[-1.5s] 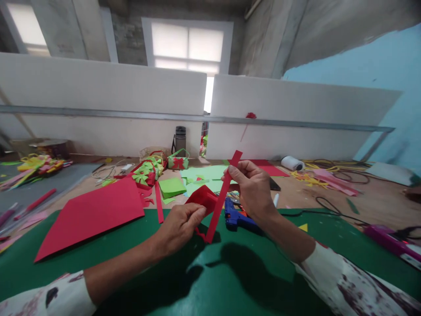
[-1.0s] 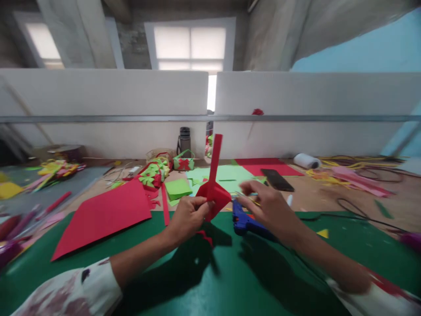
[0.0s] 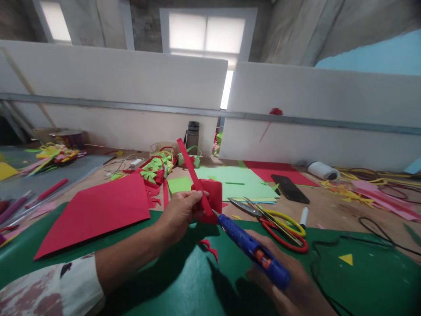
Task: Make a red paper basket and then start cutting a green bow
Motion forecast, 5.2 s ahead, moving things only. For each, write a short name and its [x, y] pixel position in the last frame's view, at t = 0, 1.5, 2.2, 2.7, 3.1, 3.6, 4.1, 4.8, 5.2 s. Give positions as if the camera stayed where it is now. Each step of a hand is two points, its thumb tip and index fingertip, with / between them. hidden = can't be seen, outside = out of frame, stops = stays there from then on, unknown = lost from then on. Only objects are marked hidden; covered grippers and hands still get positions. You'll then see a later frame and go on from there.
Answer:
red paper basket: [209, 199] [212, 205] [212, 205] [204, 191] [218, 199] [227, 209] [227, 219] [233, 228] [233, 228]
red paper strip: [194, 176] [197, 181] [197, 180] [190, 165] [219, 165] [293, 242] [343, 229] [352, 254] [350, 252]
blue hot glue gun: [252, 248] [247, 250] [246, 252] [249, 230] [245, 237] [271, 250] stops
left hand: [205, 192]/[210, 196] [208, 196]/[212, 200] [208, 197]/[212, 201] [203, 186]/[206, 189] [219, 203]/[224, 213] [230, 231]/[241, 238] [221, 227]/[216, 224] [232, 235]/[220, 225] [231, 234]/[220, 226]
right hand: [250, 265]/[241, 234] [250, 271]/[236, 237] [249, 271]/[236, 237] [273, 242]/[252, 217] [255, 242]/[242, 223] [236, 231]/[231, 237] [282, 214]/[287, 217] [276, 218]/[281, 219] [274, 218]/[278, 218]

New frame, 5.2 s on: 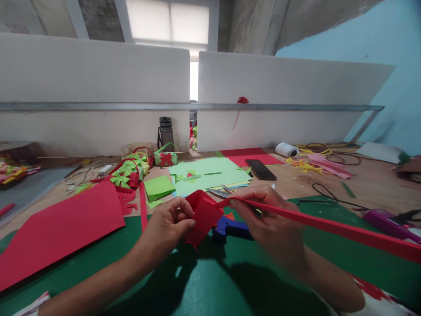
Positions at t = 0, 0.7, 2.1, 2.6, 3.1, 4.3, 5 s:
red paper strip: [289, 215] [287, 204] [292, 198] [289, 199] [287, 182] [285, 182] [280, 184]
left hand: [201, 223]/[191, 217] [202, 220]/[192, 213] [201, 217]/[195, 215] [203, 219]/[199, 216] [207, 217]/[211, 219] [212, 221]/[215, 224] [212, 220]/[209, 225]
right hand: [235, 199]/[237, 199] [228, 199]/[231, 199] [227, 197]/[231, 195] [223, 199]/[228, 198] [217, 202]/[219, 202] [214, 204]/[213, 204] [213, 204]/[212, 201]

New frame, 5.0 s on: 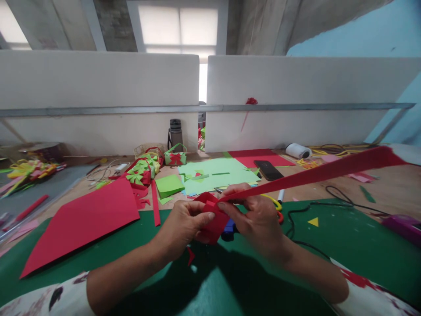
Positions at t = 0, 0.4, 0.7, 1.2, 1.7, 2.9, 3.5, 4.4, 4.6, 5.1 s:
red paper basket: [210, 218] [211, 222] [210, 222] [207, 217] [201, 210] [199, 222] [200, 217] [198, 210] stops
red paper strip: [286, 183] [273, 170] [276, 176] [257, 161] [239, 150] [211, 238] [203, 242] [203, 241] [200, 242] [204, 242]
left hand: [220, 215]/[218, 220] [221, 216]/[217, 219] [221, 217]/[218, 220] [217, 209]/[215, 215] [212, 207]/[212, 217] [208, 195]/[213, 200] [204, 192]/[209, 195] [203, 192]/[206, 194] [205, 195]/[206, 195] [201, 190]/[206, 195]
right hand: [222, 200]/[220, 198] [221, 201]/[220, 189] [220, 201]/[220, 189] [216, 196]/[216, 186] [209, 191]/[211, 187] [211, 204]/[201, 202] [211, 209]/[196, 205] [207, 214]/[194, 207] stops

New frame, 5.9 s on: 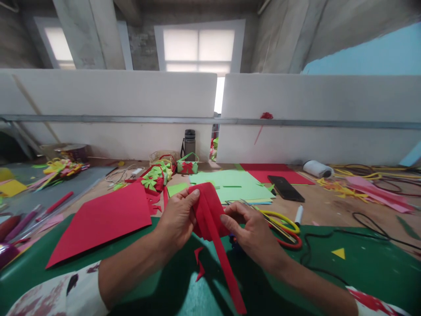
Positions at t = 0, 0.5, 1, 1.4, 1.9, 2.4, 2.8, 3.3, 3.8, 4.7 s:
red paper basket: [208, 212] [212, 213] [205, 199] [204, 199] [205, 201] [215, 214] [223, 235] [221, 235] [227, 238] [225, 240]
red paper strip: [221, 250] [225, 250] [226, 220] [222, 218] [223, 219] [228, 251] [230, 277] [226, 273] [234, 276] [237, 277]
left hand: [200, 192]/[203, 189] [212, 205]/[214, 205] [211, 199]/[211, 204] [208, 199]/[209, 201] [201, 194]/[209, 199] [223, 217]/[219, 220] [232, 241]/[233, 244] [228, 242]/[230, 246] [231, 231]/[230, 240] [232, 252]/[230, 259]
right hand: [221, 214]/[224, 221] [221, 211]/[233, 227] [226, 204]/[236, 226] [222, 218]/[233, 236] [223, 220]/[232, 238] [238, 192]/[236, 197] [219, 197]/[223, 205] [220, 206]/[221, 214] unknown

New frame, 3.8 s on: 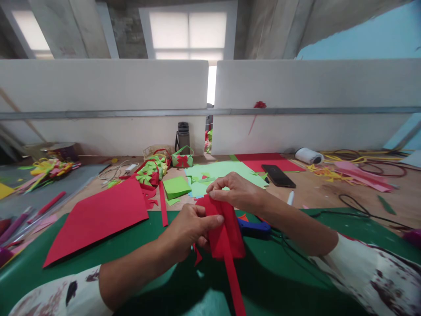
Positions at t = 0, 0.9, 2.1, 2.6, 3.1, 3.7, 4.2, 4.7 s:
red paper basket: [222, 226] [220, 228] [201, 195] [201, 195] [196, 173] [194, 168] [196, 169] [192, 166]
red paper strip: [229, 259] [232, 260] [220, 209] [220, 209] [213, 180] [211, 175] [212, 176] [210, 168]
yellow-handled scissors: [267, 205] [267, 205] [267, 205] [267, 205] [257, 201] [255, 204] [259, 238] [259, 238]
scissors with red and yellow handles: [273, 217] [273, 217] [273, 217] [273, 217] [273, 217] [273, 217] [261, 204] [273, 178]
left hand: [226, 219]/[225, 227] [226, 238]/[225, 245] [215, 198]/[211, 212] [213, 199]/[210, 211] [209, 177]/[206, 184] [208, 172]/[203, 178] [210, 173]/[206, 180] [204, 166]/[202, 171]

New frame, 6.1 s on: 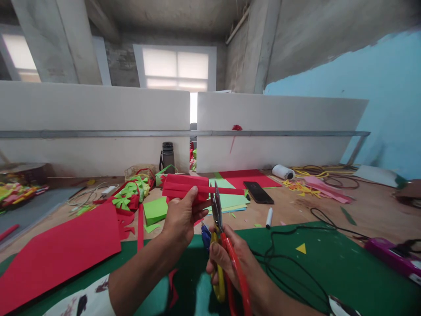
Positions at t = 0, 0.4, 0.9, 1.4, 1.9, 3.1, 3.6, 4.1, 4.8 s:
red paper basket: [185, 188] [186, 189] [186, 190] [180, 186] [181, 221] [205, 262] [205, 263] [217, 271] [230, 314]
red paper strip: [203, 189] [204, 190] [203, 191] [184, 186] [183, 223] [207, 266] [206, 266] [223, 281] outside
scissors with red and yellow handles: [222, 241] [222, 243] [222, 241] [233, 221] [229, 223] [218, 219] stops
left hand: [198, 189]/[200, 193] [199, 190]/[200, 194] [199, 190]/[200, 195] [192, 188]/[193, 191] [190, 226]/[186, 239] [214, 279]/[210, 297] [215, 282]/[216, 296] [202, 253]/[219, 245] [225, 305]/[236, 301]
right hand: [210, 239]/[208, 234] [210, 241]/[208, 235] [211, 240]/[208, 237] [221, 224]/[221, 220] [233, 226]/[230, 215] [213, 224]/[211, 227] [212, 232]/[215, 242] [215, 230]/[227, 241] [203, 249]/[206, 255]

